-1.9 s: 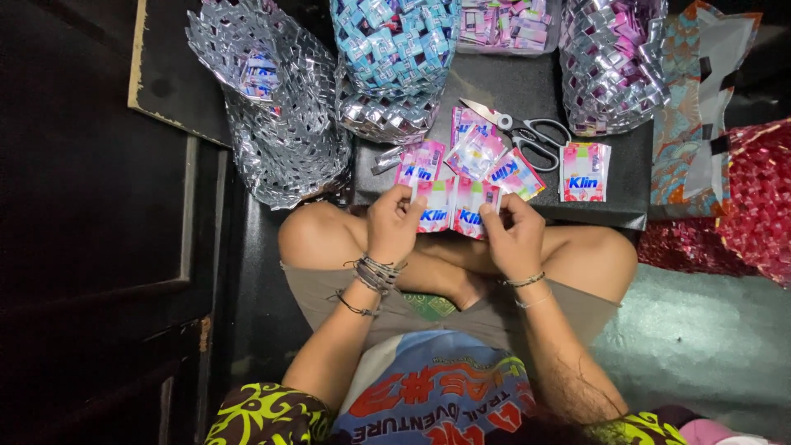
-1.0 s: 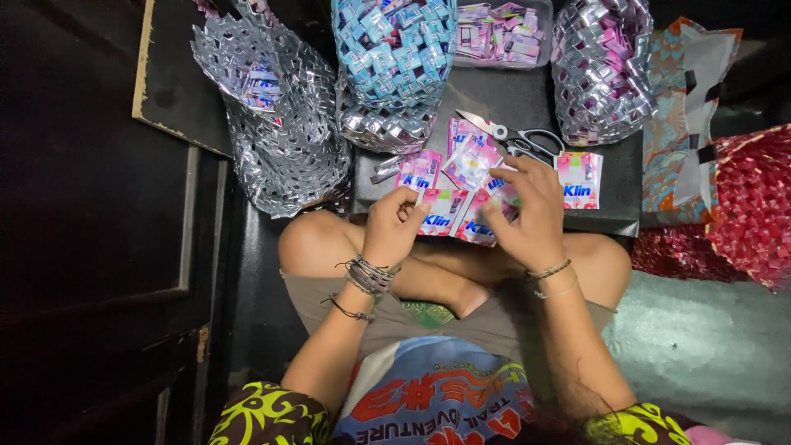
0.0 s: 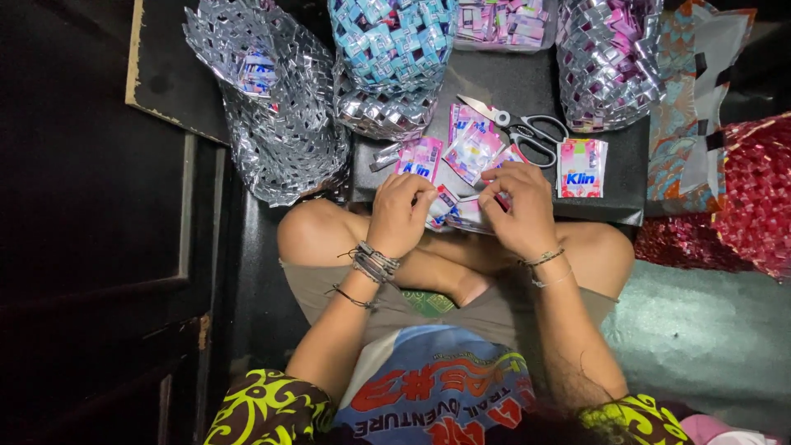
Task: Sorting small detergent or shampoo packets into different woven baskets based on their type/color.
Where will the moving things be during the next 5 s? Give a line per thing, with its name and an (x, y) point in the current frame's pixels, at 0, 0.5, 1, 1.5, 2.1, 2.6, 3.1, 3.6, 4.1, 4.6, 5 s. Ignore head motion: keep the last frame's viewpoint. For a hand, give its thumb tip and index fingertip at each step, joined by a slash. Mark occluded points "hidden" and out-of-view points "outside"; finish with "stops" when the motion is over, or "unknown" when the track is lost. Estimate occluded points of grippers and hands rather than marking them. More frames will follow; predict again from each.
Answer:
red-pink floral Klin sachet: (441, 206) (426, 165) (546, 163) (537, 165) (564, 179) (552, 201) (608, 167) (595, 159) (607, 161) (609, 180) (609, 180)
red-pink floral Klin sachet: (470, 215) (506, 173) (606, 166) (593, 168) (607, 157) (607, 157) (607, 157) hidden hidden hidden hidden
left hand: (437, 191)/(433, 193) (396, 161)/(398, 156) (515, 166)/(513, 163) (510, 169)/(506, 169) (533, 161)/(534, 159) (525, 173)/(529, 173) (526, 178)/(529, 178) (472, 180)/(474, 175) (456, 184)/(457, 172) (468, 166)/(465, 167) (451, 148)/(452, 146)
right hand: (482, 199)/(485, 202) (546, 174)/(547, 173) (613, 194)/(614, 193) (594, 197)/(602, 189) (614, 179)/(614, 163) (574, 206)/(571, 198) (618, 183)/(626, 174) (549, 179)/(613, 148) (560, 182)/(599, 157) (488, 191)/(503, 166) (488, 183)/(503, 160)

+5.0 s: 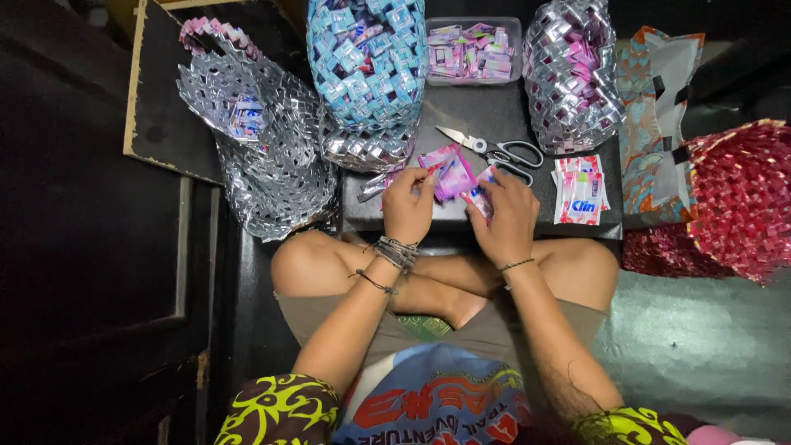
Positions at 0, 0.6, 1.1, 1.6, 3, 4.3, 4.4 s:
pale pink floral Klin sachet: (447, 173) (468, 178) (578, 190) (582, 185) (571, 184) stops
magenta Klin sachet: (452, 156) (452, 156) (452, 156) (452, 156) (420, 178) (407, 178) (410, 181)
left hand: (430, 177)/(431, 175) (448, 199)/(443, 200) (547, 240)/(551, 207) (555, 253)/(570, 209) (396, 222)/(399, 219) (399, 195)/(407, 192) (398, 195)/(408, 195)
right hand: (469, 207)/(481, 185) (474, 205)/(472, 192) (590, 206)/(602, 186) (589, 204)/(618, 178) (448, 194)/(463, 182) (430, 183)/(438, 174) (432, 184)/(442, 177)

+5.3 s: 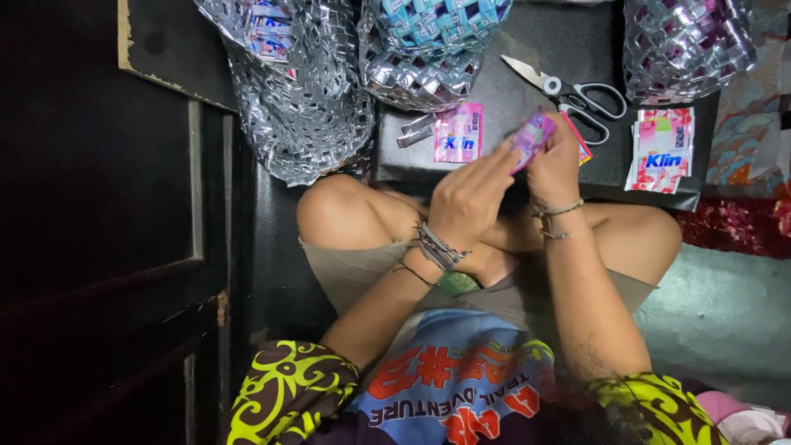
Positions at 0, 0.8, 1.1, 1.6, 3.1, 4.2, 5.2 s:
magenta Klin sachet: (531, 140) (465, 130) (451, 133) (467, 145) (463, 136) (463, 152) (509, 177)
left hand: (514, 175)/(521, 149) (431, 153)/(443, 143) (421, 156)/(431, 144) (437, 165)/(458, 150) (444, 164)/(453, 155) (455, 181)/(465, 184) (485, 199)/(472, 176)
right hand: (518, 134)/(525, 121) (533, 126)/(533, 105) (545, 126)/(542, 93) (515, 156)/(503, 137) (516, 144)/(521, 135) (486, 171)/(481, 162) (512, 184)/(516, 191)

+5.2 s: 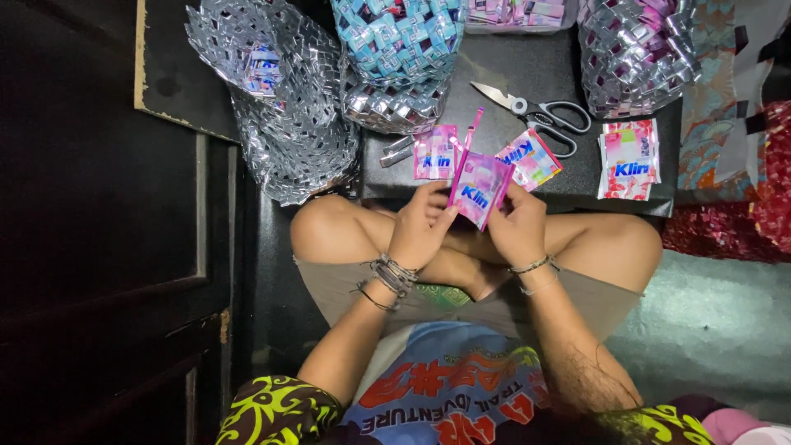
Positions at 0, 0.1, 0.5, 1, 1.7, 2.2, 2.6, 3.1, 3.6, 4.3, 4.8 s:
magenta Klin sachet: (480, 188) (470, 188) (478, 193) (530, 187) (513, 194) (516, 190) (515, 198) (510, 186) (482, 129) (533, 160) (536, 171)
magenta Klin sachet: hidden hidden (427, 195) (380, 179) (435, 149) (430, 159) (440, 162) (441, 174) (435, 166) (452, 148) (459, 152)
left hand: (456, 208)/(445, 188) (469, 218)/(451, 196) (429, 201)/(427, 202) (380, 183)/(377, 176) (457, 175)/(443, 154) (428, 196)/(431, 172) (444, 203)/(446, 163) (442, 204)/(447, 170) (443, 195)/(441, 167) (458, 179)/(466, 145) (454, 179)/(471, 129)
right hand: (483, 195)/(488, 201) (481, 197)/(489, 204) (484, 202)/(499, 208) (529, 187)/(536, 190) (511, 200)/(518, 195) (516, 196)/(521, 189) (515, 205)/(518, 199) (510, 193)/(511, 185) (485, 133)/(485, 151) (534, 168)/(518, 177) (534, 175)/(520, 185)

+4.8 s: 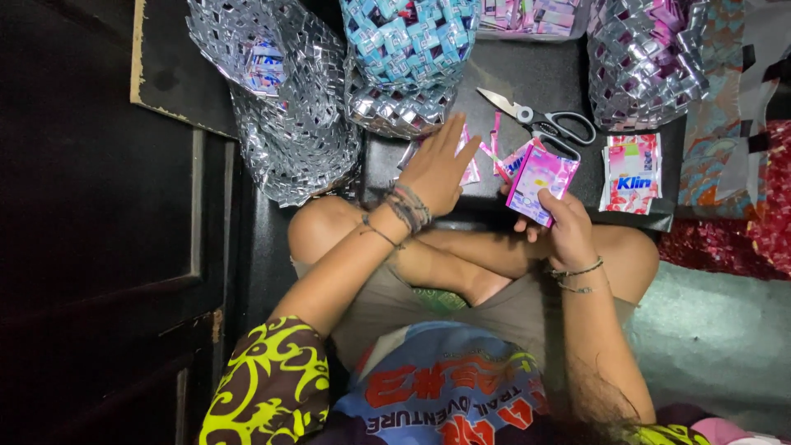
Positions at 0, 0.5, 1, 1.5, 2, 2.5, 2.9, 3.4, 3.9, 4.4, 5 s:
magenta Klin sachet: (541, 184) (546, 192) (510, 186) (446, 176) (450, 173) (468, 163) (456, 158) (451, 159) (447, 162) (455, 165) (448, 166)
magenta Klin sachet: (463, 161) (463, 173) (453, 173) (453, 173) (453, 173) (453, 173) hidden hidden hidden hidden hidden
left hand: (457, 188)/(476, 138) (457, 201)/(489, 140) (442, 204)/(447, 170) (423, 202)/(414, 180) (439, 204)/(431, 184) (445, 206)/(444, 171) (444, 201)/(437, 178) (442, 197)/(429, 177) (440, 190)/(427, 190) (445, 190)/(428, 184) (449, 197)/(433, 172)
right hand: (539, 189)/(524, 197) (547, 200)/(534, 204) (509, 197)/(507, 206) (469, 181)/(475, 172) (451, 200)/(474, 170) (482, 181)/(485, 175) (479, 187)/(488, 168) (461, 190)/(471, 175) (448, 194)/(453, 163) (457, 200)/(463, 160) (455, 200)/(448, 158)

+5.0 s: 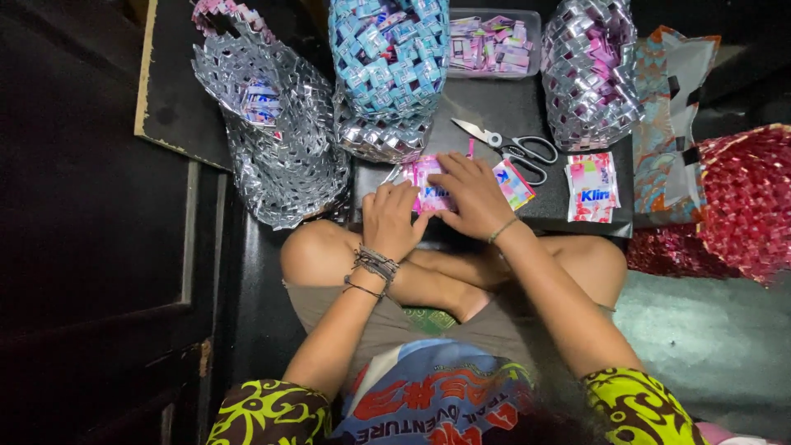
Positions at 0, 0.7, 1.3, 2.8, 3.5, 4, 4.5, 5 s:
left hand: (434, 212)/(418, 190) (430, 212)/(419, 192) (431, 210)/(422, 194) (438, 216)/(423, 178) (435, 219)/(419, 181) (448, 217)/(444, 188) (450, 211)/(443, 184) (447, 210)/(440, 186)
right hand: (439, 215)/(431, 178) (446, 218)/(446, 196) (450, 209)/(449, 193) (442, 208)/(451, 185) (449, 215)/(456, 189) (463, 183)/(476, 159) (465, 169)/(470, 157) (462, 168)/(468, 163)

